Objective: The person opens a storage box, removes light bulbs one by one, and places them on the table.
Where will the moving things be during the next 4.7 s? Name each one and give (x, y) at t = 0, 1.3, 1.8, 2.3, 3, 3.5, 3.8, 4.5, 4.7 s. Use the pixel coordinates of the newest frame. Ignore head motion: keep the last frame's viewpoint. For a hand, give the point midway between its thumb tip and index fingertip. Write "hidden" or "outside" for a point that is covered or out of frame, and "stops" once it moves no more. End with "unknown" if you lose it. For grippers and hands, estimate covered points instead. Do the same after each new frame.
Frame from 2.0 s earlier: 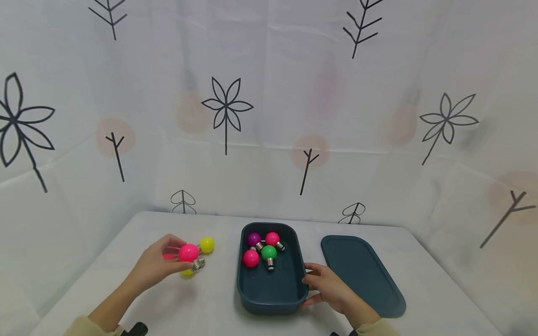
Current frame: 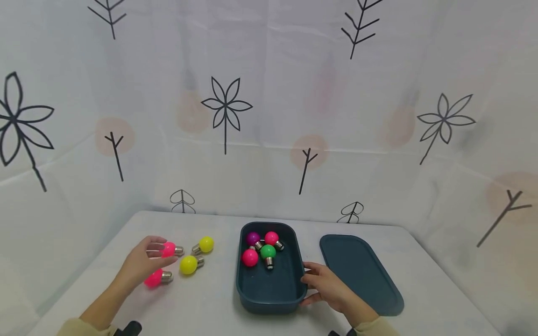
green light bulb: (268, 255) (268, 255) (268, 255) (268, 255) (268, 255) (273, 254) (275, 251) (255, 237) (240, 235)
left hand: (177, 251) (234, 233) (255, 231) (272, 230) (277, 248) (281, 256) (283, 253) (263, 238) (247, 236)

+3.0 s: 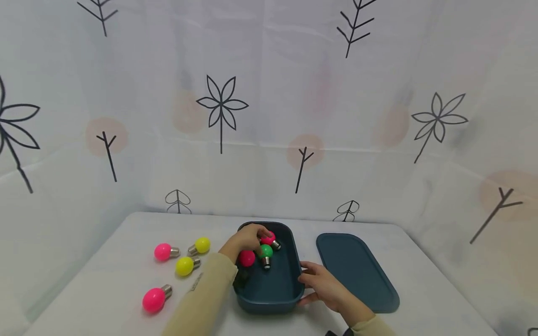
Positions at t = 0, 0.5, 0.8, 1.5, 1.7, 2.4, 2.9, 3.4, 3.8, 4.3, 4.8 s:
green light bulb: (266, 254) (271, 255) (273, 251) (252, 237) (238, 235) (164, 245) (146, 261) (146, 269) (148, 271) (148, 287) (148, 287)
left hand: (274, 247) (278, 255) (280, 253) (260, 238) (244, 236) (171, 246) (151, 263) (152, 269) (153, 266) (157, 255) (183, 243)

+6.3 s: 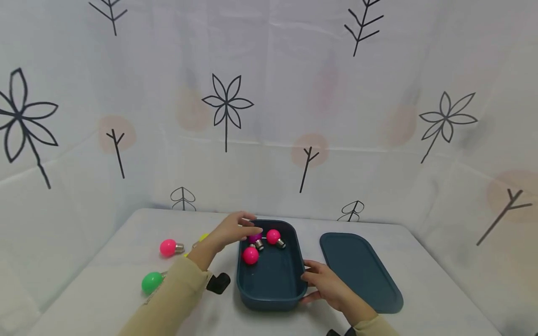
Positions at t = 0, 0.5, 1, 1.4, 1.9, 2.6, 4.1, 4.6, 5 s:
pink light bulb: (250, 255) (250, 255) (259, 256) (269, 259) (275, 244) (224, 228) (202, 273) (204, 287) (204, 287)
left hand: (265, 226) (271, 244) (271, 253) (276, 260) (283, 246) (234, 228) (208, 267) (215, 256) (225, 250)

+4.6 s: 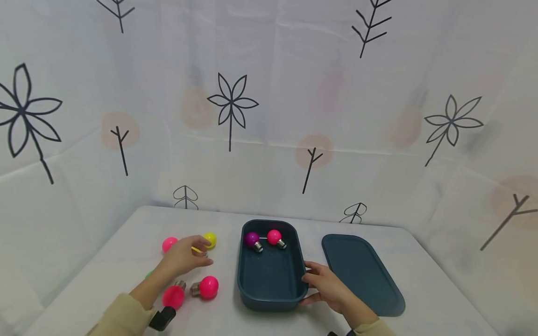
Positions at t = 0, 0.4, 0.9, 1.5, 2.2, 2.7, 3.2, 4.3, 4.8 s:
left hand: (218, 255) (228, 250) (237, 244) (252, 237) (271, 230) (282, 230) (281, 235) (286, 244) (289, 242)

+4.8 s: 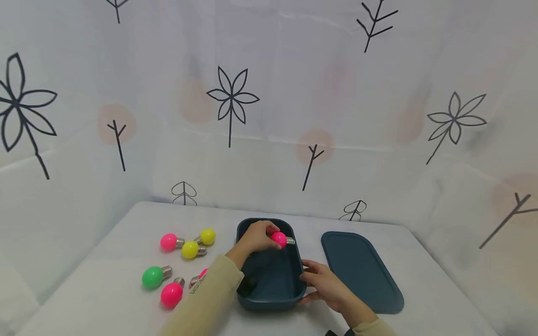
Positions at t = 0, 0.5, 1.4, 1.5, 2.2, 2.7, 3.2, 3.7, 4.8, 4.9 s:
pink light bulb: (280, 241) (278, 232) (233, 239) (225, 239) (193, 257) (192, 263) stops
left hand: (289, 240) (285, 232) (239, 241) (231, 241) (199, 259) (198, 265) (197, 266) (198, 253) (237, 236) (241, 236)

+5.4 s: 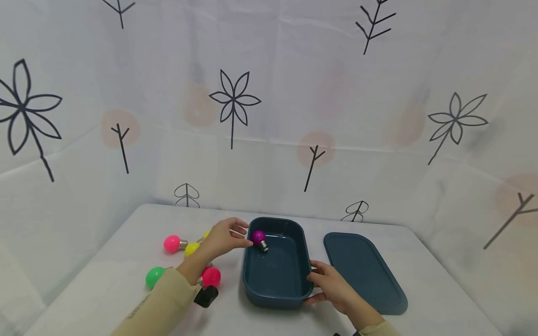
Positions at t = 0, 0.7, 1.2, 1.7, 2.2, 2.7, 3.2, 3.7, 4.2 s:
purple light bulb: (259, 239) (259, 239) (259, 239) (275, 237) (286, 241) (287, 244) (286, 239) (278, 232) (269, 231)
left hand: (257, 236) (276, 231) (281, 233) (283, 242) (291, 244) (294, 247) (293, 242) (285, 234) (274, 232)

